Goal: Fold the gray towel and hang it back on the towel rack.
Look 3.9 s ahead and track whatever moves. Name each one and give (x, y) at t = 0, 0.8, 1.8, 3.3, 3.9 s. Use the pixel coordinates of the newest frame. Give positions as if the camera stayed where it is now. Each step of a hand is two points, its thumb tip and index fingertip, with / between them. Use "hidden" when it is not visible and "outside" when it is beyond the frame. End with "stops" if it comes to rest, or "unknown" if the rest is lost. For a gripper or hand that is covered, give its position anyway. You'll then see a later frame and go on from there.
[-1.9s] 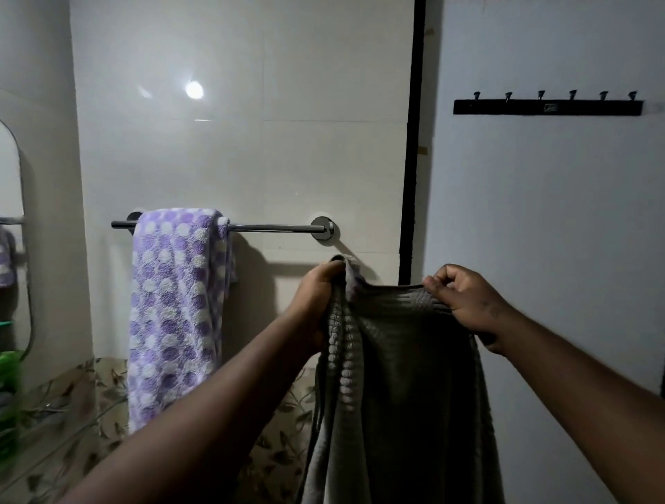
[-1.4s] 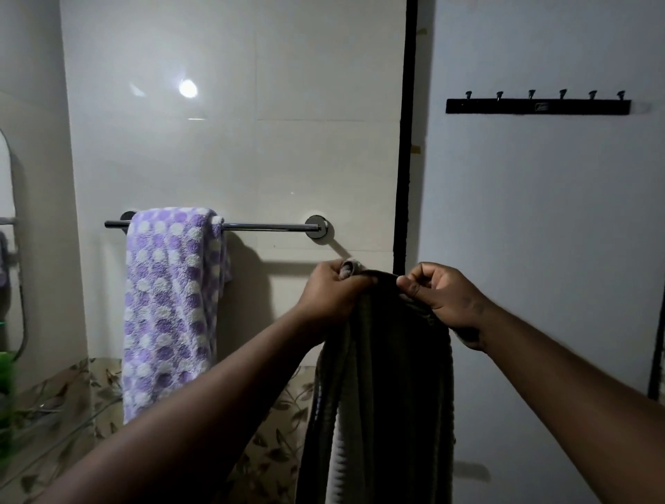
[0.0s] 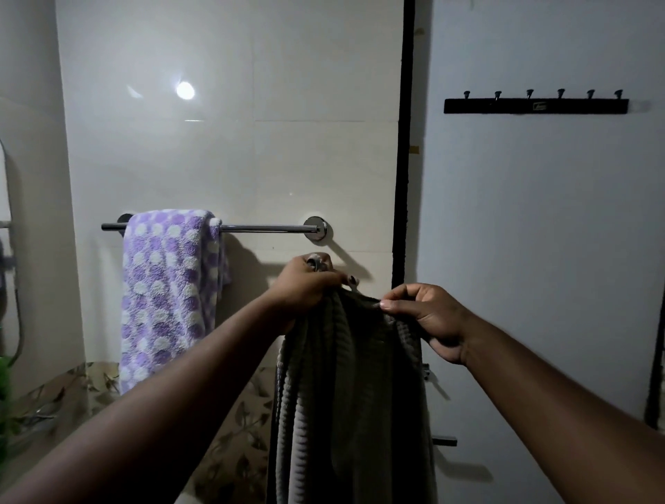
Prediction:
gray ribbed towel: (355, 400) (350, 395) (340, 392) (326, 383) (327, 404)
left hand: (349, 285)/(341, 280) (356, 295)/(337, 295) (347, 282)/(333, 273) (314, 275)/(305, 279) (364, 274)/(359, 288)
right hand: (379, 308)/(379, 302) (372, 306)/(367, 310) (385, 299)/(373, 301) (404, 315)/(406, 323) (342, 311)/(339, 304)

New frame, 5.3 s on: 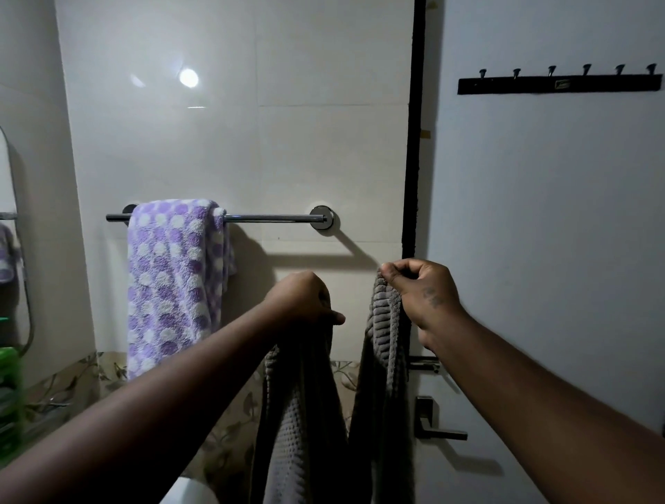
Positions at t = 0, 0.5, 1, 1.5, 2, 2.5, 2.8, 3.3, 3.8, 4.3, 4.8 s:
gray ribbed towel: (317, 421) (365, 400) (382, 407) (379, 410) (362, 413) (371, 409) (383, 410) (397, 400) (414, 392) (417, 387) (428, 394)
left hand: (345, 319)/(320, 316) (343, 307)/(356, 291) (368, 301)/(372, 298) (375, 305)/(372, 297) (370, 309)/(373, 294) (367, 305)/(367, 290) (372, 310)/(378, 295) (398, 298)/(389, 295) (403, 318)/(399, 324) (392, 320)/(385, 342) (406, 328)/(392, 342)
right hand: (381, 264)/(385, 276) (365, 281)/(372, 292) (371, 288)/(384, 295) (375, 290)/(382, 300) (376, 300)/(376, 301) (367, 306)/(370, 299) (387, 303)/(384, 296) (404, 281)/(395, 282) (418, 260)/(411, 259) (425, 235)/(429, 246) (413, 229)/(458, 252)

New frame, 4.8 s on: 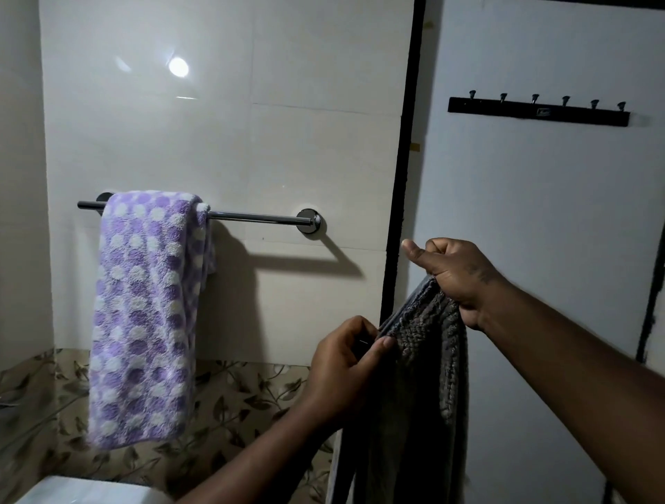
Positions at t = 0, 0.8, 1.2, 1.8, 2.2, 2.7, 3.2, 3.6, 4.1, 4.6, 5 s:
gray ribbed towel: (407, 403) (416, 417) (411, 423) (400, 412) (379, 430) (381, 415) (405, 416) (371, 440) (378, 403) (373, 418) (353, 421)
left hand: (389, 336)/(374, 350) (388, 368)/(383, 371) (379, 372)/(372, 390) (355, 340)/(354, 344) (363, 342)/(358, 345) (333, 386)/(327, 383) (288, 369)/(292, 368) (351, 333)/(358, 325) (302, 357)/(308, 358) (323, 313)/(318, 333) (381, 308)/(375, 329)
right hand: (401, 239)/(443, 264) (386, 323)/(384, 324) (393, 309)/(395, 313) (405, 293)/(392, 292) (357, 362)/(397, 361) (396, 295)/(406, 308) (448, 295)/(449, 303) (376, 351)/(362, 302) (397, 310)/(388, 308) (374, 290)/(387, 286) (366, 270)/(368, 283)

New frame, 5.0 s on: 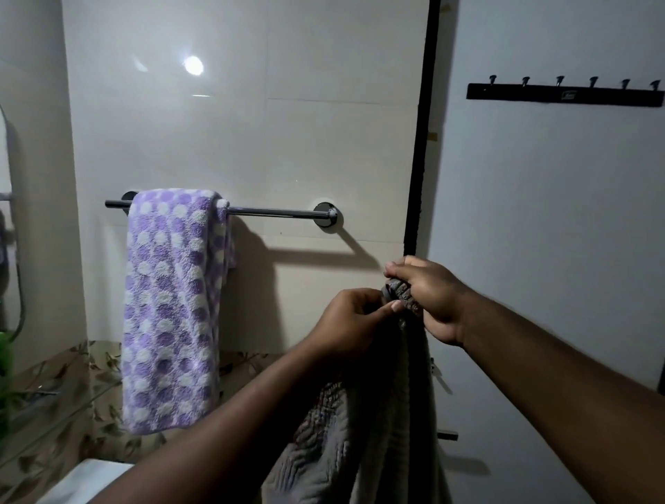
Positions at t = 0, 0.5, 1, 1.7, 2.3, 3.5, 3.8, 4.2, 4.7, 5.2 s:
gray ribbed towel: (376, 410) (361, 409) (373, 412) (371, 425) (367, 426) (408, 373) (420, 372) (432, 384) (424, 392) (345, 376)
left hand: (401, 301)/(396, 321) (378, 299)/(368, 318) (366, 310)/(365, 320) (353, 321)/(357, 330) (372, 314)/(364, 326) (355, 362)/(368, 316) (366, 383)/(374, 366) (355, 392)/(333, 383) (316, 386)/(333, 391) (274, 237)/(261, 245)
right hand: (386, 262)/(388, 276) (393, 291)/(394, 282) (370, 310)/(368, 304) (413, 308)/(409, 305) (379, 316)/(371, 310) (444, 226)/(453, 211) (454, 219)/(465, 204) (486, 234)/(495, 219) (483, 247)/(490, 234) (487, 255)/(495, 242)

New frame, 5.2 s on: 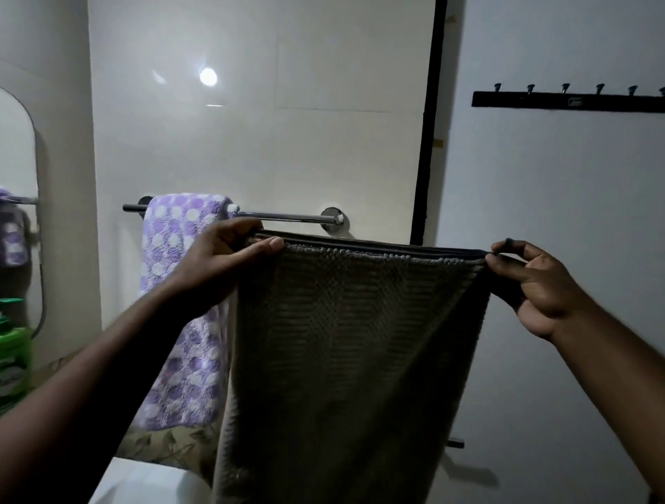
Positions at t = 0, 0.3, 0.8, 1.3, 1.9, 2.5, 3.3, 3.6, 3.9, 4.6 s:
gray ribbed towel: (348, 374) (334, 385) (330, 380) (305, 359) (284, 279) (281, 272) (278, 273) (270, 284) (278, 293) (294, 299)
left hand: (281, 239)/(270, 246) (283, 246)/(274, 264) (331, 249)/(329, 277) (325, 277)/(330, 203) (321, 186)/(313, 170) (241, 200)/(234, 191) (265, 252)/(242, 221) (250, 291)/(256, 288) (247, 309)/(239, 321) (244, 417)/(242, 407)
right hand: (490, 259)/(498, 247) (430, 287)/(436, 278) (334, 253)/(341, 246) (343, 251)/(352, 218) (275, 282)/(281, 258) (256, 221)/(273, 218) (255, 202)/(258, 222) (258, 234)/(269, 206) (272, 298)/(313, 270) (296, 390)/(306, 400)

